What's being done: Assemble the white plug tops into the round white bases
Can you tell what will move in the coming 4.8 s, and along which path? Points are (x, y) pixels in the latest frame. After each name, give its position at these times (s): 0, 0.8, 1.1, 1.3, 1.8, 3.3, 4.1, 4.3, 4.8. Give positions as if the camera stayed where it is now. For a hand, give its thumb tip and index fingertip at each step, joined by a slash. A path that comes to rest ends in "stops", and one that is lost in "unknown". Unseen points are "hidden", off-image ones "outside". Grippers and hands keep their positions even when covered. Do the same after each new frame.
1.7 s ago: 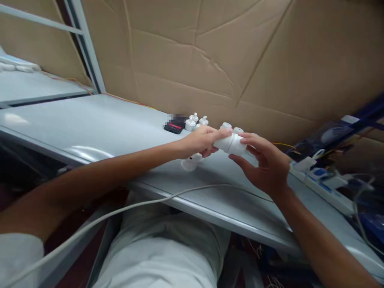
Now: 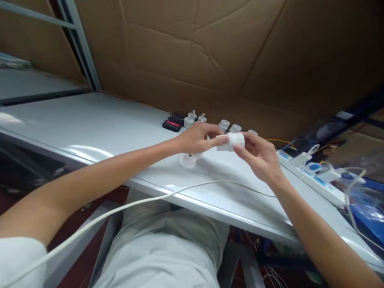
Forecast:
white assembled plug: (231, 142) (223, 136) stops
round white base: hidden (261, 165) (261, 165) (261, 165) (249, 168) (232, 129) (232, 131) (230, 137) (228, 131)
white plug top: (202, 118) (201, 122) (201, 123) (200, 123) (204, 125) (220, 123) (220, 127) (219, 132) (214, 130)
left hand: (229, 142)/(223, 145) (209, 133)/(208, 133) (206, 134)/(207, 132) (199, 130)/(201, 122) (202, 133)/(202, 123) (230, 135)/(222, 122) (222, 139)/(223, 125) (219, 143)/(224, 131) (229, 120)/(218, 132)
right hand: (231, 146)/(230, 139) (223, 134)/(226, 132) (226, 132)/(228, 127) (248, 140)/(248, 141) (247, 170)/(238, 163) (228, 137)/(232, 119) (226, 137)/(228, 126) (230, 126)/(222, 142) (224, 142)/(226, 124)

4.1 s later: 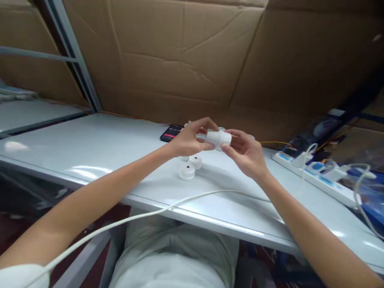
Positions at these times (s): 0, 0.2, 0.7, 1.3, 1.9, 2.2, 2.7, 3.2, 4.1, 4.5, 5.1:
round white base: (225, 140) (224, 146) (220, 141) (221, 144) (208, 144) (210, 131) (210, 128) stops
white plug top: (212, 138) (212, 142) (208, 141) (209, 143) (207, 150) (208, 137) stops
round white base: (196, 162) (196, 162) (196, 162) (196, 162) (196, 162) (196, 162) (196, 162) (195, 160) (222, 142) stops
white plug top: hidden hidden hidden hidden (199, 129) (199, 133) (200, 138) (200, 143) (211, 139) stops
left hand: (217, 148)/(217, 134) (214, 152)/(217, 140) (220, 130)/(213, 141) (218, 150)/(210, 141) (205, 152)/(209, 142) (205, 140)/(210, 129) (202, 136)/(208, 120) (200, 147)/(203, 139) (216, 146)/(211, 136) (219, 129)/(208, 147) (221, 140)/(213, 141)
right hand: (220, 146)/(222, 134) (223, 135)/(218, 150) (219, 151)/(219, 133) (215, 148)/(222, 141) (225, 142)/(228, 141) (231, 142)/(232, 141) (229, 146)/(227, 147) (205, 170)/(196, 163) (219, 150)/(225, 138) (219, 153)/(223, 146) (219, 148)/(221, 136)

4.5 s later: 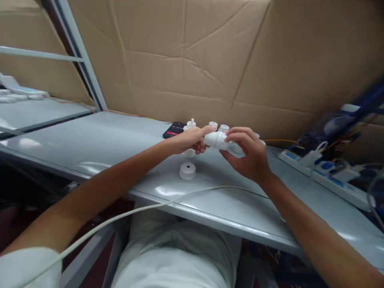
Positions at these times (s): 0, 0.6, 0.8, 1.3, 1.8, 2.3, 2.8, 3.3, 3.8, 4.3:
round white base: (222, 141) (224, 140) (225, 144) (214, 147) (211, 136) (212, 132) stops
white plug top: (210, 139) (212, 139) (214, 140) (210, 154) (209, 142) (211, 138) stops
round white base: (188, 170) (188, 170) (188, 170) (188, 170) (188, 170) (187, 171) (211, 156) (218, 146) (223, 139) (221, 140)
white plug top: (188, 130) (188, 130) (188, 130) (188, 130) (188, 130) (195, 136) (203, 142) (210, 151) (211, 138) (208, 138)
left hand: (221, 126)/(210, 145) (223, 137)/(215, 139) (223, 143)/(215, 140) (210, 161)/(219, 143) (208, 145)/(211, 133) (200, 136)/(205, 123) (202, 144)/(202, 132) (210, 157)/(213, 147) (220, 131)/(215, 135) (224, 124)/(211, 141)
right hand: (221, 150)/(225, 143) (221, 145)/(223, 133) (221, 142)/(221, 146) (213, 150)/(218, 147) (214, 157)/(215, 156) (193, 176)/(185, 166) (208, 160)/(208, 152) (214, 150)/(215, 141) (217, 146)/(223, 135) (217, 149)/(220, 139)

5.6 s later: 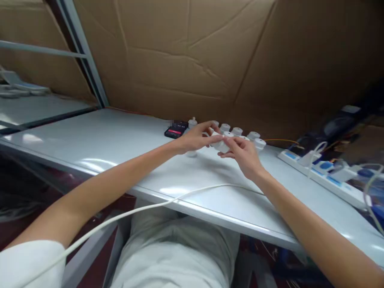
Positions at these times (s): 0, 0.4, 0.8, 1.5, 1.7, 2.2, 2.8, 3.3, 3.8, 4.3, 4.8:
round white base: (224, 145) (228, 147) (227, 143) (193, 129) (197, 128) (203, 123) stops
white plug top: (215, 140) (220, 141) (216, 142) (192, 137) (196, 134) (202, 129) stops
round white base: (191, 153) (191, 153) (191, 153) (191, 153) (191, 153) (191, 153) (194, 142) (195, 133) (206, 142) (218, 145) (217, 144)
white plug top: (193, 122) (193, 122) (193, 122) hidden hidden hidden (200, 142) (201, 147) (204, 150) (206, 143) (205, 142)
left hand: (226, 139)/(219, 137) (227, 144)/(226, 136) (217, 151)/(219, 138) (196, 139)/(196, 128) (200, 136)/(200, 128) (198, 131)/(205, 118) (200, 148)/(202, 139) (198, 140)/(201, 133) (204, 155)/(210, 141) (212, 141)/(205, 139) (213, 132)/(208, 144)
right hand: (221, 137)/(221, 142) (227, 132)/(224, 140) (226, 134)/(227, 139) (192, 169)/(188, 152) (193, 170)/(190, 160) (194, 170)/(190, 161) (200, 162)/(197, 151) (206, 156)/(205, 146) (206, 153)/(205, 137) (210, 153)/(216, 142) (215, 151)/(214, 143)

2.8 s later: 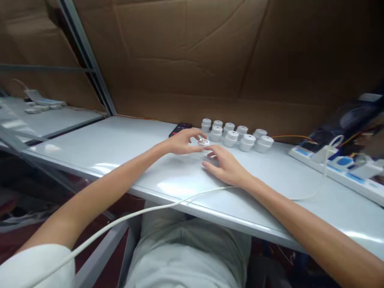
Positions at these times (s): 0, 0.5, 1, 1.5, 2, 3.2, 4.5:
round white base: (197, 144) (198, 135) (209, 143) (220, 145) (219, 145) (218, 144) (223, 150)
white plug top: (203, 143) (204, 148) (207, 151) (208, 143) (207, 143) (206, 142) (212, 150)
left hand: (203, 149)/(205, 140) (201, 141)/(204, 134) (209, 156)/(213, 141) (215, 142)/(208, 140) (216, 132)/(211, 144) (215, 130)/(212, 143) (218, 159)/(215, 150)
right hand: (204, 163)/(201, 152) (210, 157)/(209, 146) (209, 154)/(208, 137) (214, 154)/(220, 142) (219, 151)/(217, 143) (218, 151)/(215, 140) (221, 141)/(227, 156)

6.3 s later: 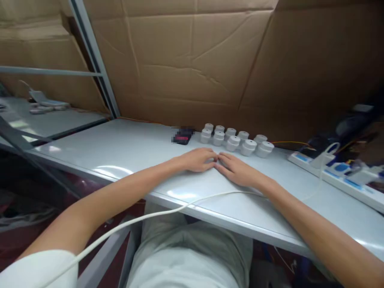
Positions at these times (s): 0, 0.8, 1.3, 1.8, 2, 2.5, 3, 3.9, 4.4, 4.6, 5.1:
round white base: (206, 133) (206, 133) (206, 133) (206, 133) (206, 133) (214, 144) (233, 154) (221, 153) (220, 158) (220, 158) (220, 161)
white plug top: (205, 139) (205, 139) (205, 139) (205, 139) (205, 139) (213, 151) (213, 149) (212, 145) (208, 142) (207, 141) (201, 130)
left hand: (215, 165)/(216, 164) (215, 167)/(215, 165) (215, 167)/(215, 165) (215, 166)/(215, 165) (212, 157)/(215, 150) (214, 152)/(219, 141) (236, 160)/(237, 147) (213, 147)/(212, 140) (207, 147)/(207, 140) (207, 146)/(210, 139) (198, 134)/(197, 130)
right hand: (215, 166)/(211, 163) (216, 167)/(211, 164) (216, 167)/(211, 164) (216, 167)/(212, 163) (216, 167)/(213, 164) (219, 157)/(218, 150) (230, 140)/(228, 147) (219, 159)/(216, 149) (219, 162)/(217, 153) (218, 163)/(216, 155) (217, 166)/(213, 158)

